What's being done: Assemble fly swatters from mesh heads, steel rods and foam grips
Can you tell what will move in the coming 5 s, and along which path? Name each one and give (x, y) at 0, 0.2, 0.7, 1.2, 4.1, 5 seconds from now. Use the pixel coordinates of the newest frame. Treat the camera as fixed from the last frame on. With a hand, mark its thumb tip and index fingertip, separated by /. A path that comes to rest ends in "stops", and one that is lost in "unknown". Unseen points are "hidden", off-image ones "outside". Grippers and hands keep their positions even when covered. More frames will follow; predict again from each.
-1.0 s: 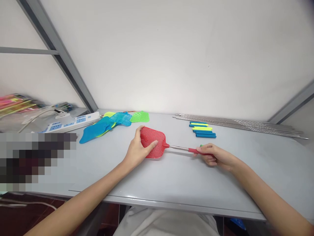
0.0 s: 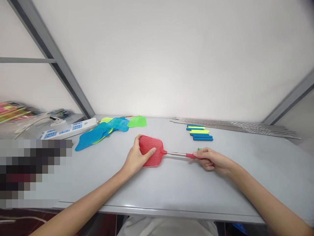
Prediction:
red fly swatter: (175, 154) (175, 154) (177, 153) (194, 125) (276, 151) (272, 153)
green mesh swatter head: (137, 122) (137, 122) (137, 122) (137, 121) (158, 149) (152, 145)
left hand: (154, 149)/(145, 136) (154, 148)/(145, 136) (155, 148)/(145, 136) (142, 128)/(144, 128) (160, 161)/(159, 156) (152, 153)/(155, 138)
right hand: (196, 153)/(192, 162) (196, 153)/(192, 162) (197, 152)/(193, 160) (214, 133)/(206, 136) outside (218, 127)/(217, 125)

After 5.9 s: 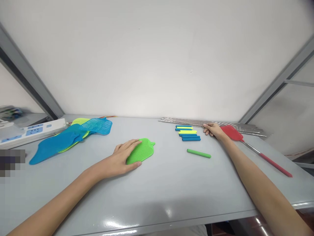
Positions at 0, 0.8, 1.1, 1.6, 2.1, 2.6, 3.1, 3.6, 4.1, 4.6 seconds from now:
steel rod: hidden (203, 118) (196, 114) (189, 115) (188, 115) (195, 131) (203, 133) (197, 132) (198, 131) (195, 132)
right hand: (203, 125)/(204, 128) (202, 117)/(199, 118) (198, 114)/(194, 113) (193, 113)/(188, 113) (192, 116)/(187, 116) (203, 131)/(199, 127) (201, 137)/(196, 133) (200, 138)/(195, 131) (198, 139)/(193, 133) (198, 138)/(193, 133)

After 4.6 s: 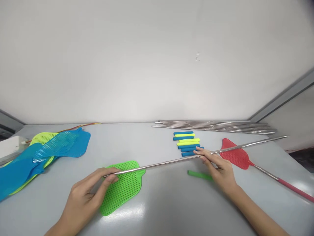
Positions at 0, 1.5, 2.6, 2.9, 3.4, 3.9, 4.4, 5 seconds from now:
steel rod: (201, 155) (223, 175) (219, 167) (225, 167) (232, 165) (223, 173) (222, 178) (219, 179)
left hand: (114, 179)/(117, 172) (114, 182)/(117, 183) (124, 191)/(130, 189) (131, 197)/(133, 199) (132, 199)/(130, 207) (129, 195)/(122, 206) (134, 204)/(129, 211) (144, 213)/(141, 216)
right hand: (204, 160)/(197, 152) (211, 170)/(203, 161) (219, 162)/(222, 153) (225, 160)/(242, 144) (232, 160)/(262, 145) (231, 149)/(232, 157) (226, 152)/(231, 164) (221, 155)/(225, 169)

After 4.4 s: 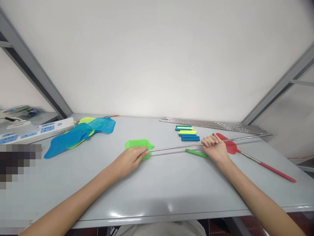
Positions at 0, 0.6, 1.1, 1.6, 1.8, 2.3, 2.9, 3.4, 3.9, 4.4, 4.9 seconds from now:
steel rod: (206, 144) (205, 148) (208, 147) (209, 147) (210, 144) (219, 128) (218, 138) (217, 138) (217, 136) (215, 137) (215, 138)
left hand: (148, 153)/(143, 160) (153, 163)/(150, 168) (153, 163)/(151, 169) (155, 162)/(152, 169) (157, 161)/(154, 167) (160, 149)/(158, 157) (161, 152)/(156, 160) (161, 151)/(157, 159) (164, 154)/(162, 161) (163, 153)/(162, 159) (163, 152)/(161, 159)
right hand: (213, 135)/(217, 143) (210, 139)/(213, 148) (213, 136)/(215, 147) (213, 137)/(215, 148) (212, 134)/(214, 145) (215, 119)/(215, 130) (209, 131)/(212, 140) (210, 130)/(213, 139) (213, 129)/(217, 137) stops

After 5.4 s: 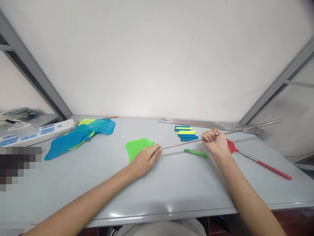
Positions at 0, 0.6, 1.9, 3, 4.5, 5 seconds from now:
steel rod: (213, 136) (214, 136) (208, 144) (216, 140) (213, 138) (213, 139)
left hand: (161, 150)/(159, 157) (161, 150)/(154, 158) (162, 157)/(155, 165) (164, 157)/(158, 166) (163, 154)/(159, 163) (164, 155)/(160, 164)
right hand: (213, 129)/(218, 136) (212, 129)/(216, 136) (203, 136)/(204, 146) (208, 133)/(208, 143) (214, 131)/(217, 134) (215, 131)/(218, 134)

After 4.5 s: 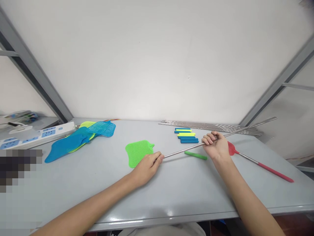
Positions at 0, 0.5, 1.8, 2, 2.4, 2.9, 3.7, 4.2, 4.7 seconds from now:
steel rod: (213, 140) (213, 141) (213, 143) (212, 143) (210, 144) (208, 146) (211, 146) (210, 146) (208, 142)
left hand: (163, 156)/(159, 165) (164, 157)/(160, 166) (162, 159)/(156, 169) (161, 158)/(155, 169) (162, 159)/(156, 170) (163, 160)/(157, 171) (164, 160)/(158, 172) (165, 161)/(159, 172) (167, 161)/(159, 171)
right hand: (213, 133)/(216, 136) (215, 133)/(218, 136) (218, 132)/(214, 141) (217, 133)/(213, 142) (213, 134)/(210, 143) (204, 138)/(205, 146) (205, 139)/(203, 148) (204, 140)/(201, 149) (201, 134)/(203, 141)

